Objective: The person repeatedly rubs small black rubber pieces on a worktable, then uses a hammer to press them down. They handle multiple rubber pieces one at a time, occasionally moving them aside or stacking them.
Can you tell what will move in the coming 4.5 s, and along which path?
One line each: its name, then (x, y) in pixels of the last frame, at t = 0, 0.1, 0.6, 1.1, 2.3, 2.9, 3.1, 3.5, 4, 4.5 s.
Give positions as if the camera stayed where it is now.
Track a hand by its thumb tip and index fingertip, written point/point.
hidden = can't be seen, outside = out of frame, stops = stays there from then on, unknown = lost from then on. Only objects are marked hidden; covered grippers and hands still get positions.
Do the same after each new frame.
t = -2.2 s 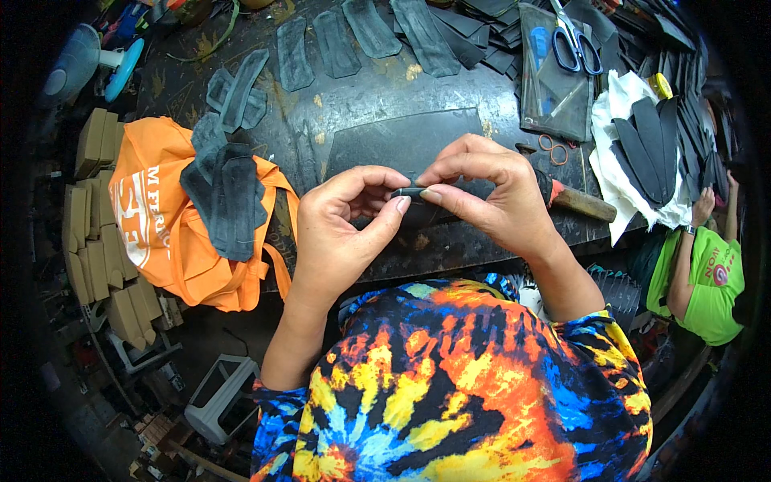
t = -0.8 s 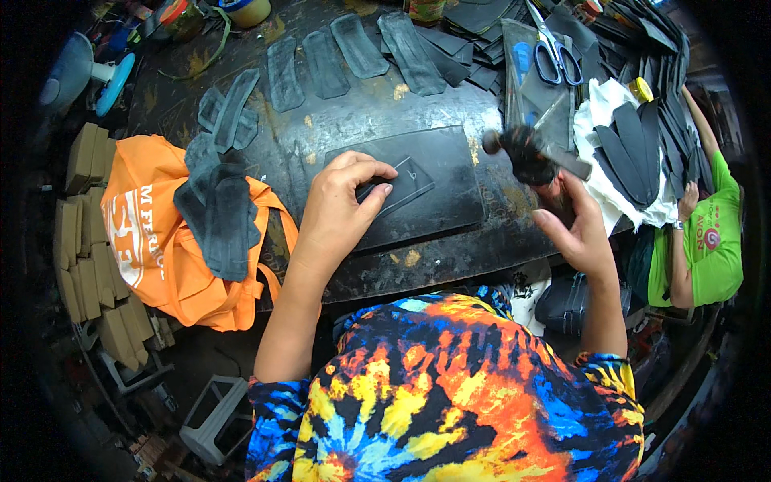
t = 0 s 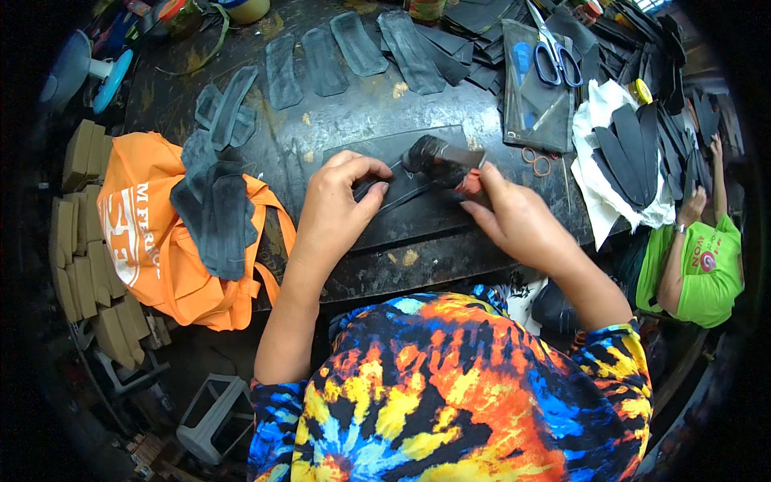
hammer with black-wrapped head: (458, 172) (475, 171) (525, 146) (428, 206) (457, 200) (505, 185) (527, 169) (484, 188) (478, 188) (477, 191)
black rubber piece with folded edges: (390, 189) (394, 185) (379, 150) (374, 150) (330, 136) (408, 165) (403, 178) (403, 171) (412, 186) (412, 190)
left hand: (378, 187)/(380, 175) (379, 187)/(381, 176) (371, 155)/(374, 130) (358, 152)/(365, 130) (331, 146)/(316, 119) (405, 187)/(398, 170) (410, 217)/(407, 205) (409, 179)/(398, 146) (418, 191)/(412, 156) (417, 189)/(414, 168)
right hand: (468, 209)/(468, 164) (481, 210)/(485, 166) (517, 194)/(525, 151) (457, 238)/(442, 188) (476, 231)/(470, 188) (502, 220)/(509, 191) (523, 209)/(531, 176) (498, 222)/(497, 173) (494, 220)/(490, 168) (497, 222)/(490, 170)

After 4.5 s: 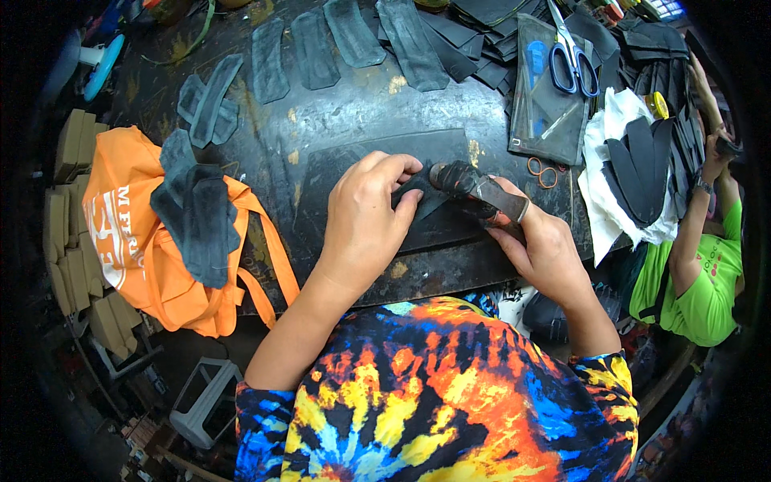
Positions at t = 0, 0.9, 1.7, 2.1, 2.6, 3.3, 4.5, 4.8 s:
hammer with black-wrapped head: (479, 198) (490, 173) (478, 187) (488, 182) (482, 188) (482, 188) (470, 200) (466, 200)
black rubber piece with folded edges: (410, 193) (426, 197) (432, 200) (430, 201) (433, 200) (435, 199) (434, 194) (429, 200)
left hand: (415, 192)/(413, 169) (413, 198)/(427, 174) (417, 196)/(424, 175) (416, 205)/(423, 186) (420, 202)/(424, 180) (419, 202)/(423, 180) (410, 211)/(414, 192) (404, 212)/(406, 191)
right hand: (497, 231)/(495, 176) (496, 214)/(498, 157) (490, 223)/(495, 161) (494, 222)/(501, 157) (490, 223)/(495, 160) (492, 225)/(495, 161) (485, 236)/(483, 172) (480, 233)/(481, 169)

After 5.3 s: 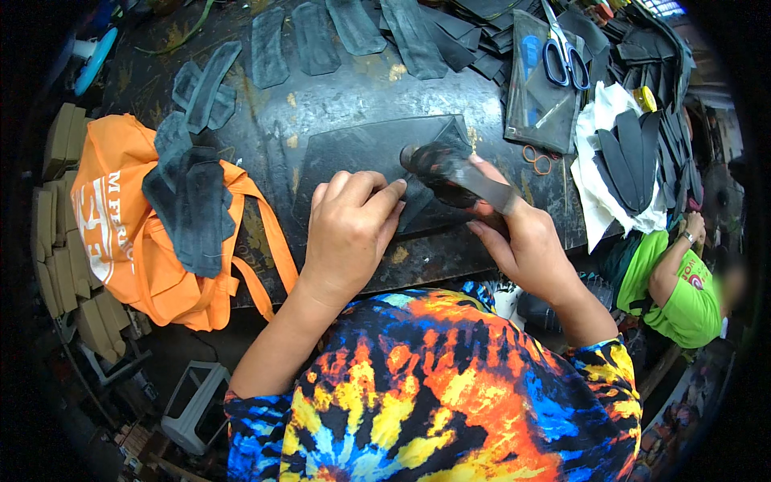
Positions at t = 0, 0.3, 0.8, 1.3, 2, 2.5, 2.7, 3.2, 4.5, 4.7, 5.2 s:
hammer with black-wrapped head: (464, 190) (456, 193) (450, 197) (446, 204) (435, 205) (425, 208) (437, 210) (448, 195) (511, 197) (511, 197) (523, 189)
black rubber piece with folded edges: (422, 187) (419, 189) (416, 192) (424, 166) (422, 167) (418, 169) (414, 171) (408, 185) (383, 164) (386, 166) (413, 186)
left hand: (395, 209)/(400, 187) (385, 214)/(387, 196) (383, 217)/(382, 202) (379, 219)/(371, 211) (379, 216)/(370, 209) (378, 217)/(359, 205) (379, 216)/(339, 186) (375, 215)/(332, 180) (313, 164)/(308, 129) (306, 166)/(309, 127) (408, 196)/(412, 142)
right hand: (472, 226)/(477, 156) (472, 225)/(468, 159) (467, 232)/(461, 166) (458, 237)/(453, 172) (456, 241)/(444, 175) (454, 243)/(428, 182) (450, 242)/(424, 179) (456, 227)/(447, 162) (441, 175)/(432, 108) (451, 170)/(443, 111) (514, 209)/(530, 162)

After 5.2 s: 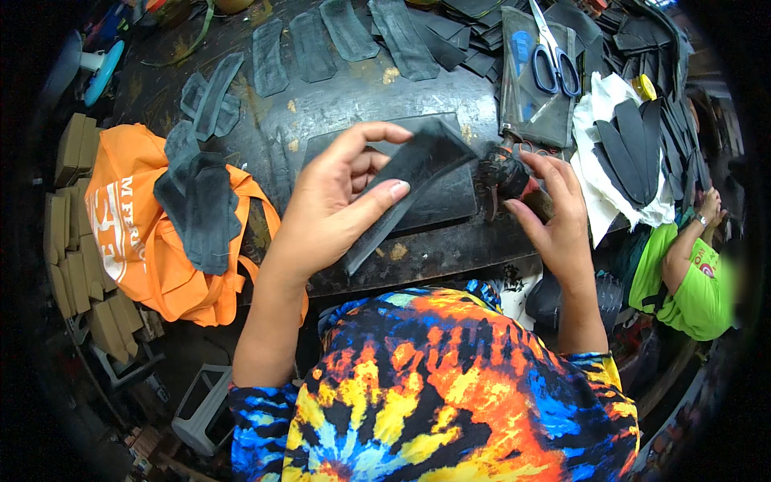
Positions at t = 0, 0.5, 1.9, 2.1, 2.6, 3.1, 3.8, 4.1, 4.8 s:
hammer with black-wrapped head: (520, 183) (530, 179) (489, 185) (490, 185) (489, 162) (474, 171) (485, 168) (475, 175) (475, 173)
black rubber piece with folded edges: (407, 183) (412, 178) (426, 179) stops
left hand: (403, 193)/(404, 141) (399, 188)/(405, 170) (416, 179)/(420, 158) (416, 180)/(424, 159) (417, 185)/(426, 160) (413, 188)/(419, 167) (415, 193)/(420, 167) (411, 200)/(412, 177) (410, 198)/(413, 173)
right hand: (515, 205)/(527, 157) (511, 214)/(521, 165) (498, 222)/(498, 157) (498, 224)/(497, 159) (494, 201)/(494, 136) (486, 205)/(483, 139) stops

